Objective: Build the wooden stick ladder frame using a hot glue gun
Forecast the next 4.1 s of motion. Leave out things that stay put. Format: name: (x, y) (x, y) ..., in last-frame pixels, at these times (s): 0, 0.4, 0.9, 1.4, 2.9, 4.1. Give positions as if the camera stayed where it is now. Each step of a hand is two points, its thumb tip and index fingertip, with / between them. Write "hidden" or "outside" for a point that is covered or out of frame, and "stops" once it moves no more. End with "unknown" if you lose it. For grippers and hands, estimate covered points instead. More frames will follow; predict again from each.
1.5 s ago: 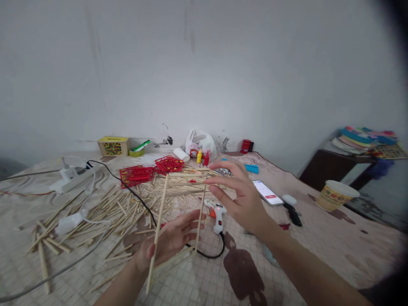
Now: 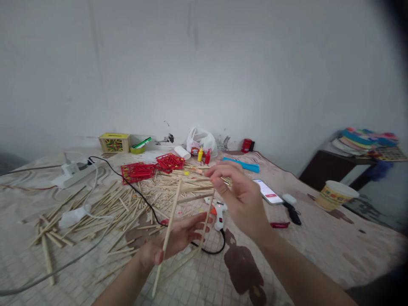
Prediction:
wooden stick ladder frame: (187, 229) (185, 242) (192, 245) (191, 248) (174, 224) (172, 218)
left hand: (155, 260)/(207, 216) (136, 259)/(216, 262) (145, 255)/(218, 278) (147, 260)/(221, 280) (138, 231)/(203, 231) (140, 219)/(200, 221)
right hand: (216, 179)/(211, 182) (210, 197)/(206, 197) (204, 215)/(203, 213) (201, 209)/(201, 210) (224, 180)/(222, 179) (205, 207)/(205, 207)

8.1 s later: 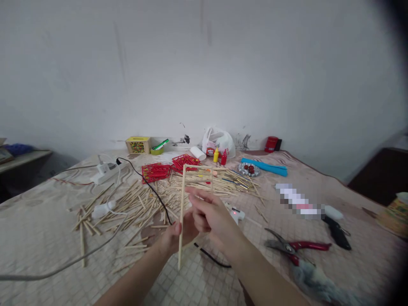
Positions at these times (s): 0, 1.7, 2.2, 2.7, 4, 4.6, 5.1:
wooden stick ladder frame: (195, 211) (184, 212) (184, 216) (188, 221) (185, 219) (194, 222) (199, 207)
left hand: (180, 227)/(202, 223) (160, 221)/(203, 205) (160, 227)/(204, 208) (166, 240)/(207, 213) (158, 223)/(207, 216) (182, 254)/(207, 210) (203, 230)/(178, 196)
right hand: (189, 194)/(183, 189) (274, 180)/(276, 184) (243, 186)/(244, 186) (185, 198)/(188, 194) (213, 211)/(208, 211) (213, 207)/(209, 206) (209, 217)/(203, 218)

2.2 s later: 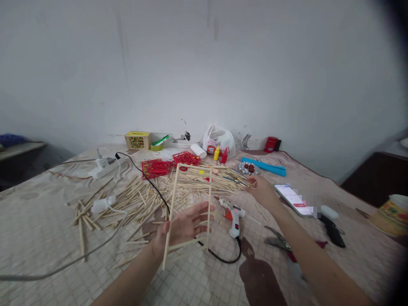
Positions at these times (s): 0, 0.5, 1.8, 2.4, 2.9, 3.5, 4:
wooden stick ladder frame: (190, 212) (194, 218) (190, 216) (199, 219) (204, 204) (203, 210) (202, 211)
left hand: (167, 223)/(209, 205) (174, 237)/(212, 210) (164, 219)/(211, 213) (190, 250)/(212, 208) (207, 227)/(183, 193) (186, 208)/(189, 206) (185, 204)/(189, 204)
right hand: (246, 184)/(247, 184) (192, 195)/(195, 191) (218, 208)/(212, 208) (217, 204)/(213, 203) (214, 214)/(207, 215) (219, 204)/(211, 211) (222, 200)/(216, 203)

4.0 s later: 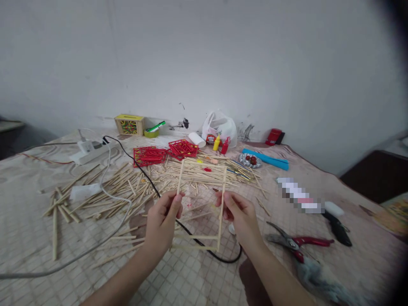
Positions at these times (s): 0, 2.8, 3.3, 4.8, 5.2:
wooden stick ladder frame: (200, 206) (192, 200) (207, 179) (203, 192) (206, 191)
left hand: (180, 197)/(184, 197) (178, 188)/(180, 190) (141, 211)/(139, 213) (195, 186)/(191, 190) (152, 194)/(148, 198)
right hand: (225, 194)/(216, 196) (209, 199)/(210, 209) (222, 181)/(220, 188) (219, 192)/(216, 199) (223, 191)/(221, 199)

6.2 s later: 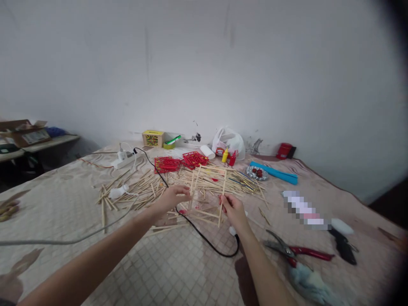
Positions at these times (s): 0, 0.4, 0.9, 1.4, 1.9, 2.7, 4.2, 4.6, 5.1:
single wooden stick: (191, 194) (195, 195) (196, 195) (195, 195) (195, 196) (185, 175) (198, 197) (200, 199) (198, 201)
left hand: (191, 198)/(191, 200) (199, 201)/(198, 201) (200, 200)/(200, 201) (200, 200)/(199, 203) (201, 200)/(199, 202) (190, 182)/(189, 176) (199, 199)/(201, 198) (200, 201)/(191, 195) (201, 202)/(199, 200)

